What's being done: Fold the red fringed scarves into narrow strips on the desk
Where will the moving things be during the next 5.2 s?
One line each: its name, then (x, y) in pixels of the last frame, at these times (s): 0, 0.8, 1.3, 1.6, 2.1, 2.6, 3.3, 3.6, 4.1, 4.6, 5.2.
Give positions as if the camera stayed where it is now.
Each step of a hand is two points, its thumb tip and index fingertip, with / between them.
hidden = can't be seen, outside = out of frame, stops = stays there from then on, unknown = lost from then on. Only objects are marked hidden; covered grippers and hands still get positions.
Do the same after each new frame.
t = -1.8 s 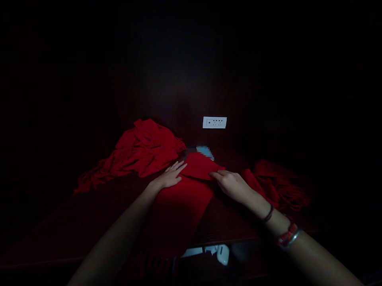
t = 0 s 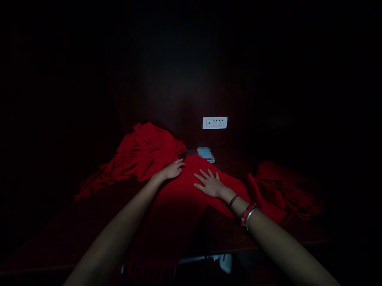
red fringed scarf: (191, 188) (200, 186) (197, 186) (196, 186) (200, 189) (199, 188) (195, 190) (194, 190) (198, 189) (196, 191) (195, 192)
left hand: (182, 172)/(186, 167) (193, 175)/(193, 167) (190, 180)/(193, 173) (187, 193)/(187, 180) (198, 180)/(197, 171) (193, 179)/(191, 171) (177, 171)/(175, 173) (175, 171)/(174, 172) (179, 173)/(178, 170) (180, 170)/(179, 167) (179, 176)/(172, 174)
right hand: (195, 185)/(195, 175) (215, 188)/(218, 177) unknown

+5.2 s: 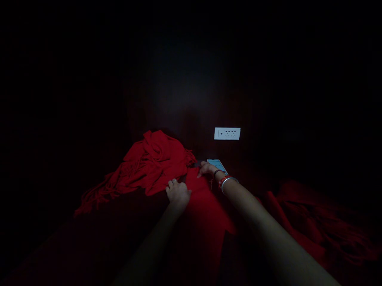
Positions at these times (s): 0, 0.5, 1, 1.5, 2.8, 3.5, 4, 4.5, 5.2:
red fringed scarf: (208, 211) (211, 208) (235, 206) (296, 241) (295, 250) (294, 221) (255, 219) (230, 219) (235, 218)
left hand: (190, 190)/(182, 187) (191, 188)/(185, 186) (234, 171)/(230, 174) (249, 187)/(246, 191) (274, 205)/(269, 184) (206, 173)/(208, 174) (213, 214)/(212, 193) (209, 210)/(205, 199) (222, 202)/(220, 193)
right hand: (200, 178)/(199, 172) (201, 169)/(202, 151) (251, 147)/(255, 124) (308, 192)/(294, 164) unknown

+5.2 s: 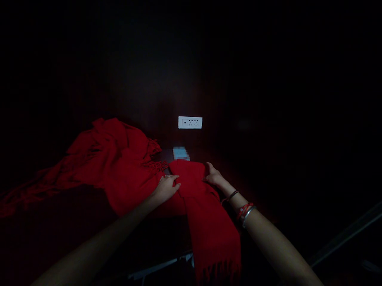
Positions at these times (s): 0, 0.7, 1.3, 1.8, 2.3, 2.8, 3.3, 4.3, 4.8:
red fringed scarf: (191, 195) (192, 196) (196, 201) (191, 201) (192, 201) (193, 198) (191, 197) (192, 201) (190, 198)
left hand: (179, 183)/(179, 176) (183, 184)/(179, 176) (186, 202)/(188, 203) (176, 200)/(178, 202) (178, 199)/(186, 203) (183, 200)/(188, 187) (176, 194)/(189, 186) (187, 210)/(191, 191) (185, 201)/(187, 185)
right hand: (203, 180)/(207, 163) (215, 189)/(218, 175) (219, 205)/(218, 185) (216, 204)/(218, 183) (222, 205)/(222, 182) (220, 195)/(223, 177) (229, 203)/(221, 187) (235, 211)/(229, 194) (209, 189)/(205, 181)

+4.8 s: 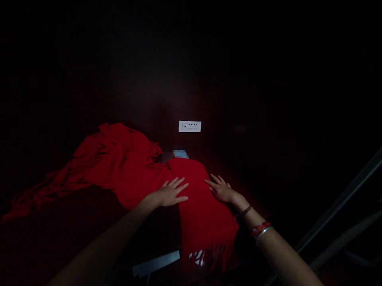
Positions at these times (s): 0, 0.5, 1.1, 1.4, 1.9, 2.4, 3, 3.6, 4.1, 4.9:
red fringed scarf: (191, 197) (187, 193) (183, 190) (180, 189) (180, 190) (177, 191) (176, 192) (179, 196) (182, 197) (184, 200)
left hand: (187, 199)/(188, 185) (188, 194)/(182, 177) (127, 171)/(119, 156) (106, 179)/(97, 174) (107, 160)/(107, 155) (104, 167)/(101, 160) unknown
right hand: (209, 188)/(205, 181) (189, 179)/(190, 172) (193, 179)/(193, 172) (193, 179)/(193, 172) (194, 178)/(193, 172) (195, 178)/(193, 172) (195, 178)/(194, 172) (195, 182)/(194, 174) (190, 179)/(189, 171) (193, 194)/(190, 182)

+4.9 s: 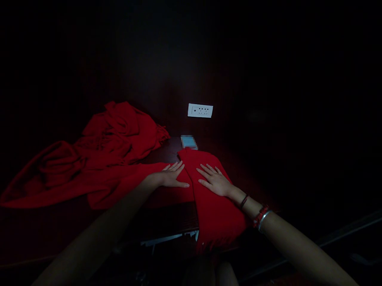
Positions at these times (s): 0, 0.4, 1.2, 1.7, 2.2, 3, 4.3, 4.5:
left hand: (188, 187)/(185, 165) (187, 185)/(182, 164) (185, 172)/(182, 161) (199, 195)/(201, 179) (200, 194)/(204, 186) (188, 170)/(190, 165) (193, 170)/(191, 164) (197, 172)/(194, 162)
right hand: (200, 182)/(197, 169) (195, 171)/(193, 160) (198, 154)/(198, 152) (196, 147)/(195, 148) (190, 151)/(191, 150) (188, 145)/(183, 140) (220, 164)/(217, 156) (211, 157)/(208, 153)

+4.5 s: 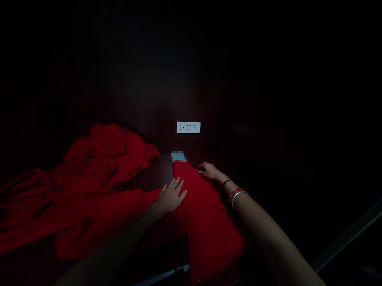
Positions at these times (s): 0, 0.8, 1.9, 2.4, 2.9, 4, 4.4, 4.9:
red fringed scarf: (186, 210) (186, 212) (172, 211) (180, 211) (192, 212) (201, 213) (195, 214) (185, 212)
left hand: (187, 190)/(184, 180) (180, 192)/(171, 179) (24, 205)/(7, 205) unknown
right hand: (202, 172)/(199, 169) (192, 186)/(191, 177) (175, 199)/(173, 185) (176, 198)/(175, 186) (208, 161)/(208, 152) (211, 191)/(204, 172) (226, 172)/(223, 175) (183, 188)/(183, 181)

